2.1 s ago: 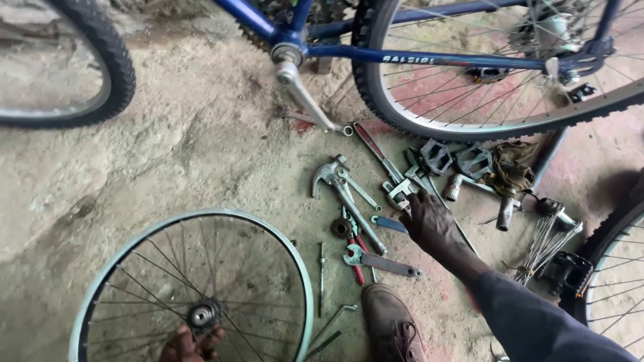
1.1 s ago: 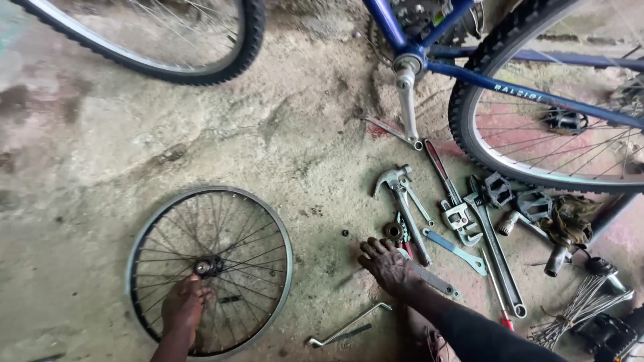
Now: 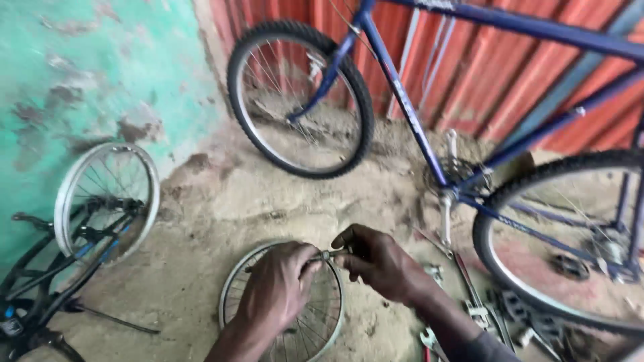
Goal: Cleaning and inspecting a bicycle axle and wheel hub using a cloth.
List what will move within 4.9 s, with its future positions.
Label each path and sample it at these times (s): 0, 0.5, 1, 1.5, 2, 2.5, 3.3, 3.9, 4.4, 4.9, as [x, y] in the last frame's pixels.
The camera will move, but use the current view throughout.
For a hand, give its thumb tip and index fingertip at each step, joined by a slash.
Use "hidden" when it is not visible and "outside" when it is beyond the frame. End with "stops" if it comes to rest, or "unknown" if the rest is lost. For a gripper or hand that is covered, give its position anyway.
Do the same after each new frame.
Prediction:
threaded steel axle with cone nut: [310, 259] [309, 248] [308, 247] [312, 254] [308, 253] [277, 235] [274, 235] [273, 218] stops
left hand: [317, 266]/[314, 261] [316, 253]/[314, 244] [312, 252]/[307, 246] [311, 254]/[306, 262] [292, 260]/[300, 253] [276, 245]/[279, 240] [278, 243]/[276, 231] [281, 221]/[276, 211] stops
right hand: [334, 258]/[336, 252] [326, 249]/[333, 258] [331, 263]/[338, 226] [318, 253]/[327, 253] [311, 261]/[314, 251] [319, 241]/[318, 209] [292, 278]/[296, 217] [289, 259]/[300, 206] stops

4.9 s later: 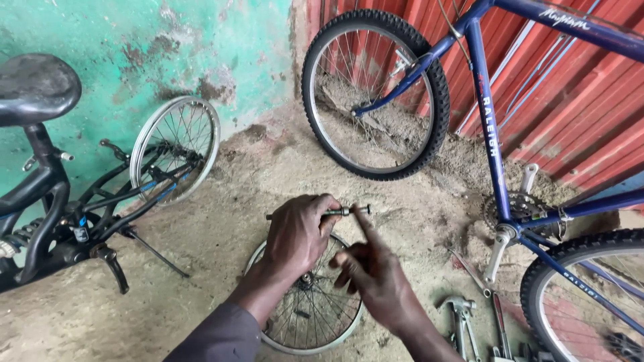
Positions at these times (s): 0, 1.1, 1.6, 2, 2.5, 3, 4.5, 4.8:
threaded steel axle with cone nut: [322, 213] [345, 233] [332, 225] [336, 221] [346, 214] [350, 212] [326, 217] [336, 229]
left hand: [334, 217]/[331, 207] [345, 241]/[351, 243] [339, 235]/[339, 219] [321, 229]/[323, 218] [320, 212]/[317, 197] [322, 209]/[320, 196] [332, 220]/[329, 208] [333, 236]/[343, 222]
right hand: [339, 257]/[361, 206] [368, 241]/[377, 254] [374, 241]/[374, 229] [382, 235]/[379, 223] [390, 231]/[389, 225] [402, 222]/[394, 244] [345, 247]/[361, 202] [356, 246]/[366, 212]

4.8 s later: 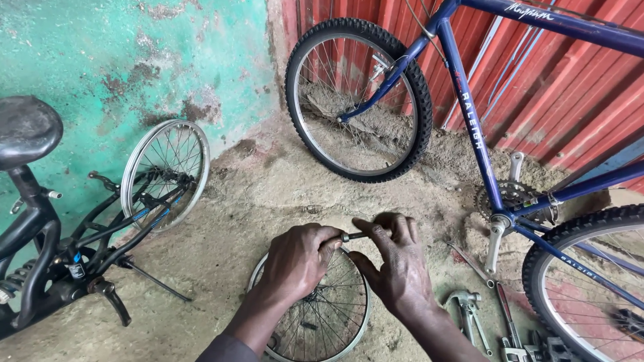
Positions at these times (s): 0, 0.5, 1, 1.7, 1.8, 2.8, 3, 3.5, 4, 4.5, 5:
threaded steel axle with cone nut: [330, 239] [342, 256] [347, 255] [340, 246] [336, 242] [319, 232] [327, 238] [344, 238] [342, 243] [335, 240] [336, 242]
left hand: [328, 246]/[337, 231] [343, 261]/[347, 255] [333, 260]/[348, 248] [341, 251]/[341, 249] [338, 248]/[340, 245] [324, 236]/[323, 226] [332, 241]/[335, 237] [333, 246]/[343, 239] [339, 246]/[344, 243] stops
right hand: [351, 255]/[357, 221] [357, 252]/[359, 259] [358, 255]/[364, 263] [366, 244]/[361, 248] [372, 251]/[370, 242] [344, 265]/[343, 236] [385, 225]/[378, 241] [381, 235]/[379, 246] [387, 227]/[378, 260] [373, 247]/[373, 244] [382, 229]/[366, 246]

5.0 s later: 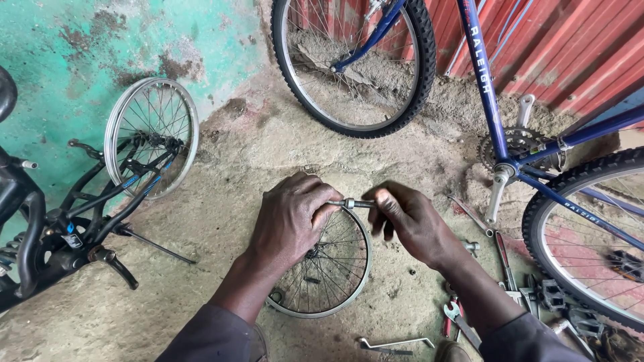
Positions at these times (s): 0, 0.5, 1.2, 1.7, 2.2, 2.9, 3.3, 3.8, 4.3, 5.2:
threaded steel axle with cone nut: [330, 202] [321, 194] [318, 194] [334, 213] [353, 215] [331, 213] [336, 209] [336, 211] [338, 212] [346, 193]
left hand: [335, 204]/[334, 203] [325, 199]/[327, 195] [326, 197]/[320, 190] [345, 227]/[348, 204] [344, 225]/[351, 223] [336, 217]/[338, 214] [336, 214]/[336, 215] [334, 215]/[334, 222] [340, 217]/[335, 225] [326, 183]/[346, 168]
right hand: [379, 186]/[362, 204] [348, 226]/[346, 186] [335, 237]/[347, 180] [355, 222]/[357, 209] [359, 211]/[366, 229] [375, 220]/[376, 206] [396, 189]/[380, 229] [380, 204]/[381, 189] [373, 226]/[380, 201] [376, 201]/[370, 235]

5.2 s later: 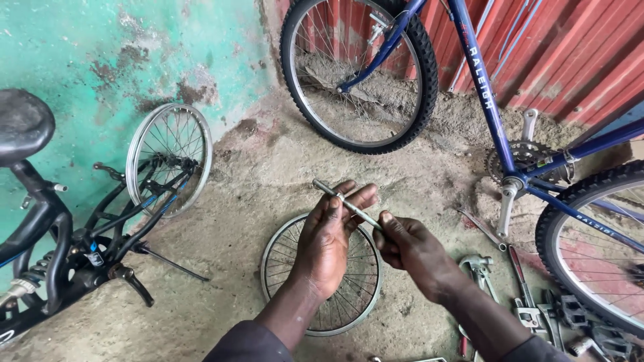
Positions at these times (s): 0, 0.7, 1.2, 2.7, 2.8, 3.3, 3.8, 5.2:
threaded steel axle with cone nut: [354, 209] [374, 205] [365, 199] [367, 201] [367, 201] [368, 199] [365, 202] [354, 259]
left hand: [336, 200]/[354, 185] [355, 207]/[364, 191] [345, 203]/[348, 178] [346, 205]/[351, 209] [346, 204]/[351, 208] [344, 203]/[350, 205] [342, 203]/[347, 208] [362, 235]/[366, 242]
right hand: [384, 216]/[379, 249] [393, 219]/[397, 212] [399, 213]/[404, 201] [423, 191]/[420, 234] [418, 196]/[408, 223] [407, 209]/[410, 201] [417, 197]/[411, 236] [502, 272]/[495, 266]

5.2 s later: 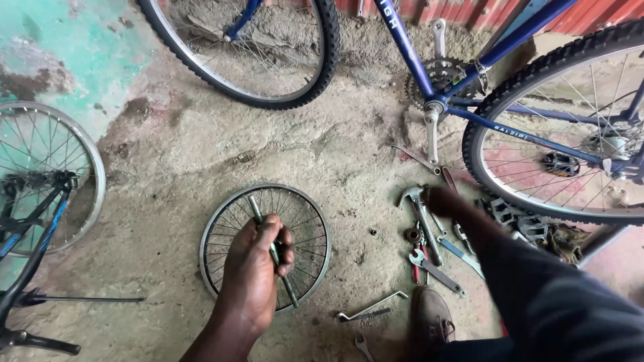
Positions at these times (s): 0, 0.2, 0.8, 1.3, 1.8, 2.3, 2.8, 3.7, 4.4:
threaded steel axle with cone nut: [273, 250] [276, 247] [258, 229] [274, 250] [273, 260] [275, 262] [270, 260] [252, 231] [290, 238]
rusty freewheel sprocket: [413, 235] [413, 235] [365, 219] [293, 194] [289, 201] [292, 202] [291, 210] [313, 208] [427, 237]
left hand: [276, 220]/[283, 226] [284, 218]/[287, 227] [275, 206]/[274, 215] [306, 247]/[307, 204] [305, 250]/[306, 209] [305, 258]/[302, 210] [303, 247]/[297, 222] [269, 214]/[283, 213] [293, 246]/[295, 233]
right hand: [443, 196]/[436, 193] [418, 251]/[423, 227] [398, 216]/[408, 210] [286, 211]/[305, 176] [290, 213]/[298, 180] [281, 212]/[302, 180] [286, 223]/[304, 185] [320, 215]/[312, 195] [413, 234]/[439, 236]

